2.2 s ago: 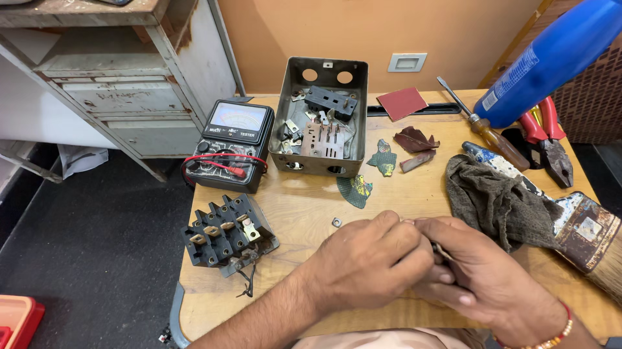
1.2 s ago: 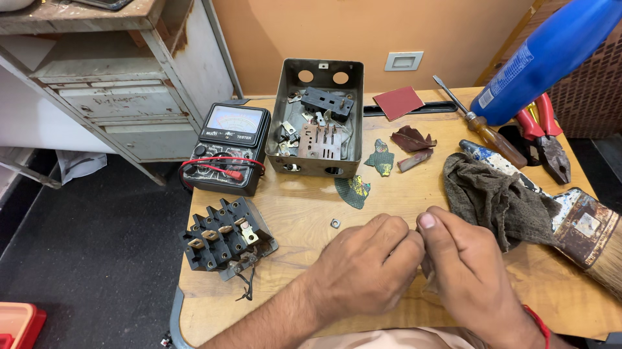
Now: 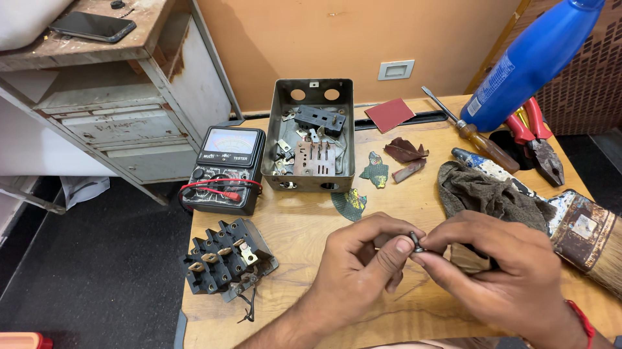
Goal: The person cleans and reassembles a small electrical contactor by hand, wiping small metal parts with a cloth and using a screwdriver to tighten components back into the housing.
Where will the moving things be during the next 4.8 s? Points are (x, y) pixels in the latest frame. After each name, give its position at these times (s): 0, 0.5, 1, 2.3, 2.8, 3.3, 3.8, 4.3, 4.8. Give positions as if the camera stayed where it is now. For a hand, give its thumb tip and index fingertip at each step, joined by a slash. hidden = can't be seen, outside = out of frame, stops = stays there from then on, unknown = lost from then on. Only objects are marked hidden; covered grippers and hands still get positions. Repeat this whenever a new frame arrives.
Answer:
small metal screw: (416, 241) (416, 238) (411, 238) hidden (406, 252) (407, 242) (407, 233) (408, 223) hidden
tan piece of sandpaper: (468, 259) (476, 265) (423, 235) (430, 278) (444, 286) (458, 294) (431, 266) (427, 253) (424, 241)
left hand: (406, 242)/(418, 240) (402, 236)/(415, 252) (420, 252)/(419, 253) (410, 273)/(396, 265) (398, 231)/(393, 261) (429, 280)/(411, 278) (431, 243)/(412, 250) (408, 209)/(404, 234) (421, 212)/(407, 231)
right hand: (420, 256)/(429, 240) (486, 237)/(449, 218) (424, 230)/(434, 215) (426, 272)/(421, 256) (435, 254)/(418, 229) (448, 280)/(444, 277) (425, 249)/(437, 252) (424, 224)/(432, 217) (431, 236)/(433, 233)

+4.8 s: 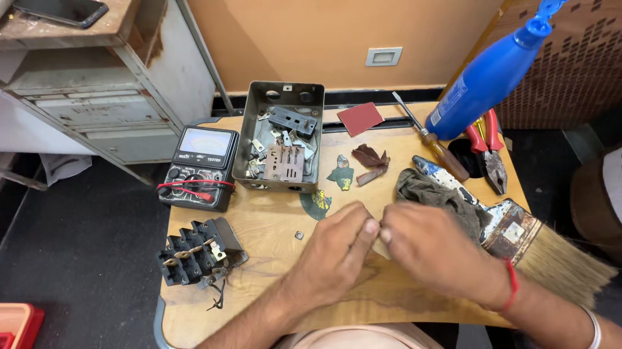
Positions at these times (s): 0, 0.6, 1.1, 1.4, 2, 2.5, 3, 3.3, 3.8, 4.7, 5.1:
small metal screw: hidden hidden hidden (368, 257) (358, 272) (360, 274) (367, 287) (372, 280) (362, 261) hidden hidden
tan piece of sandpaper: (381, 247) (401, 264) (400, 276) (392, 282) (375, 292) hidden hidden hidden (382, 267) (361, 265) (351, 264)
dark grey-green cloth: (439, 199) (439, 199) (439, 199) (439, 199) (439, 199) (439, 199) (439, 199) (439, 199) (439, 199) (395, 226) (399, 219)
left hand: (375, 223)/(363, 239) (373, 258)/(363, 256) (370, 265)/(364, 265) (359, 241)/(358, 273) (357, 275)/(350, 273) (352, 250)/(343, 291) (358, 272)/(353, 285) (363, 292)/(364, 271) (347, 268)/(353, 261) (390, 242)/(398, 236) (390, 270)/(369, 270)
right hand: (387, 243)/(390, 239) (385, 267)/(385, 264) (384, 271)/(382, 268) (379, 262)/(379, 251) (378, 276)/(376, 271) (369, 270)/(361, 259) (376, 291)/(374, 275) (377, 290)/(381, 273) (387, 253)/(387, 217) (421, 215)/(410, 191) (412, 197)/(408, 193)

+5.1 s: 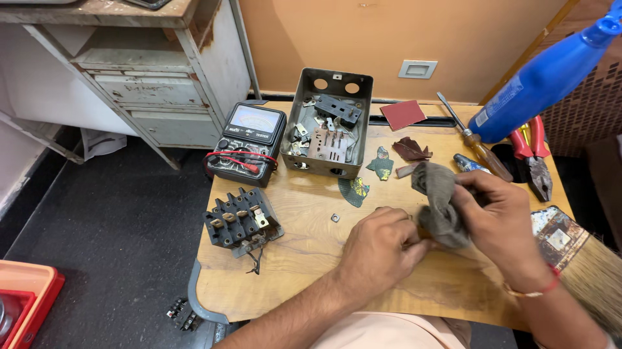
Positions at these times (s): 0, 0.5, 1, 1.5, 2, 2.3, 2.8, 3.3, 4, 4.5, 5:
small metal screw: hidden hidden (454, 207) (447, 222) (424, 225) (360, 258) (332, 255) (344, 250) (370, 271) (371, 269) (388, 267)
small square metal nut: (335, 217) (335, 217) (335, 217) (335, 217) (335, 217) (335, 217) (348, 230) (365, 248) (382, 274) (381, 267) (387, 267)
dark grey-green cloth: (440, 204) (462, 215) (469, 226) (473, 241) (482, 201) (454, 205) (474, 203) stops
left hand: (429, 249)/(409, 247) (418, 205)/(420, 195) (450, 211)/(454, 200) (453, 228)/(446, 215) (437, 242)/(420, 226) (369, 262)/(362, 255) (344, 263)/(338, 251) (354, 261)/(351, 241) (371, 273)/(366, 261) (381, 288)/(365, 262) (395, 287)/(374, 268)
right hand: (452, 187)/(448, 184) (468, 202)/(468, 199) (468, 209)/(455, 188) (459, 212)/(438, 199) (483, 197)/(504, 192) (446, 197)/(449, 178) (346, 223)/(340, 216) (392, 271)/(371, 244) (394, 275)/(390, 262) (384, 272)/(384, 252) (393, 271)/(390, 251)

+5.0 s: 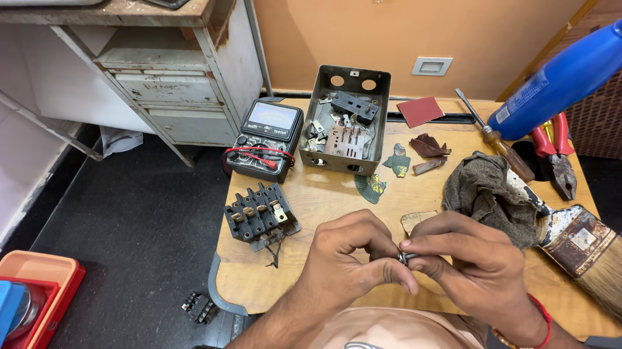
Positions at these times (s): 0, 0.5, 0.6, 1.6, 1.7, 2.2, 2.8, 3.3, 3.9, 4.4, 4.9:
small metal screw: (406, 257) (423, 240) (426, 240) (432, 229) (431, 231) (433, 238) (430, 217) (442, 210) (450, 214) (461, 215) (462, 215)
small square metal nut: (403, 258) (424, 240) (429, 240) (435, 229) (435, 231) (437, 238) (435, 216) (447, 209) (455, 213) (465, 214) (465, 214)
blue plastic oil bottle: (558, 81) (558, 81) (558, 81) (558, 81) (558, 81) (558, 81) (558, 81) (552, 77) (520, 152) (530, 154) (543, 145)
left hand: (413, 276)/(392, 258) (420, 255)/(422, 227) (422, 255)/(424, 228) (430, 237)/(428, 232) (428, 239)/(426, 233) (422, 244)/(426, 240) (427, 227)/(426, 219) (440, 216)/(441, 214) (446, 224)/(448, 217) (457, 225)/(457, 214) (458, 226)/(457, 214)
right hand: (411, 261)/(408, 242) (434, 246)/(420, 244) (438, 244)/(422, 243) (436, 234)/(434, 220) (440, 235)/(443, 210) (444, 243)/(442, 228) (579, 126)/(600, 116) (526, 98)/(597, 45) (510, 178)/(535, 124) (525, 184)/(527, 145) (529, 185)/(531, 145)

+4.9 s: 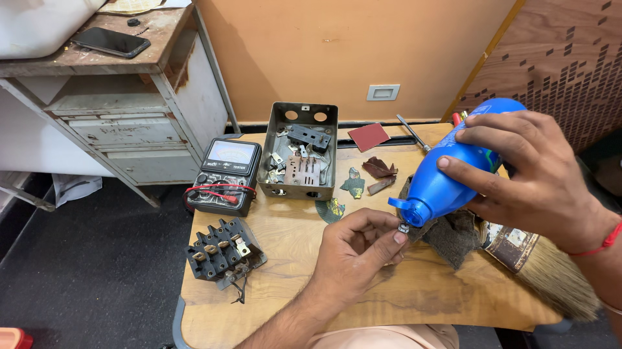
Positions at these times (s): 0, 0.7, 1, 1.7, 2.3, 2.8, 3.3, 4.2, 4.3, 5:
small metal screw: (403, 230) (404, 228) (404, 229) (403, 227) (400, 224) (384, 218) (394, 224) (391, 229) (392, 228) (381, 221)
small square metal nut: (403, 229) (404, 227) (404, 228) (403, 226) (401, 223) (384, 217) (394, 223) (393, 229) (394, 228) (383, 221)
blue plastic oil bottle: (459, 165) (457, 163) (456, 163) (458, 160) (453, 168) (504, 95) (470, 94) (461, 98) stops
left hand: (400, 240)/(400, 229) (402, 238)/(401, 226) (400, 239)/(400, 226) (400, 237)/(398, 224) (395, 233)/(399, 222) (380, 222)/(391, 225) (396, 235)/(389, 225) (386, 236)/(374, 226) (388, 238)/(377, 227) (375, 238)/(373, 223)
right hand: (454, 199)/(442, 167) (458, 196)/(441, 168) (453, 196)/(439, 168) (460, 191)/(441, 170) (448, 191)/(460, 138) (482, 116)/(536, 72) (448, 107)/(501, 72) (399, 241)/(398, 219) (400, 238)/(394, 219) (401, 220)/(391, 220)

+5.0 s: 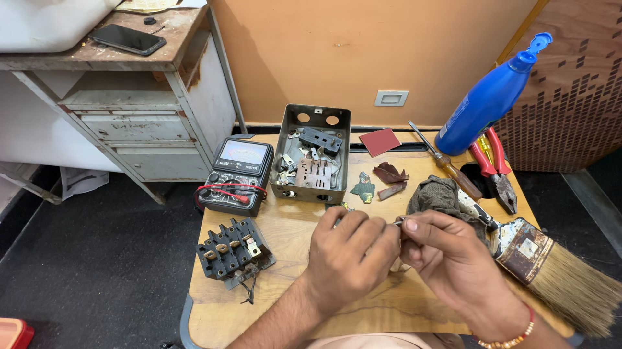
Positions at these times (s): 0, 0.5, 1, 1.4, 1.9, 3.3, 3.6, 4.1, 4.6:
small metal screw: (398, 223) (397, 221) (402, 228) (403, 222) (394, 228) hidden hidden hidden (427, 256)
small square metal nut: (400, 223) (399, 221) (403, 228) (404, 222) (395, 228) hidden hidden hidden (429, 256)
dark grey-green cloth: (439, 201) (439, 201) (439, 201) (439, 201) (439, 201) (400, 248) (418, 245) (411, 212) (433, 223)
left hand: (394, 240)/(393, 225) (389, 231)/(388, 219) (398, 224)/(392, 243) (394, 227)/(395, 214) (388, 228)/(390, 227) (400, 262)/(410, 250) (394, 280)/(409, 274) (407, 238)/(409, 236) (416, 256)/(422, 249)
right hand: (418, 224)/(408, 223) (402, 233)/(398, 234) (406, 238)/(404, 218) (406, 229)/(410, 218) (405, 232)/(404, 221) (418, 219)/(410, 209) (407, 204)/(391, 218) (426, 232)/(425, 210) (457, 185)/(439, 185)

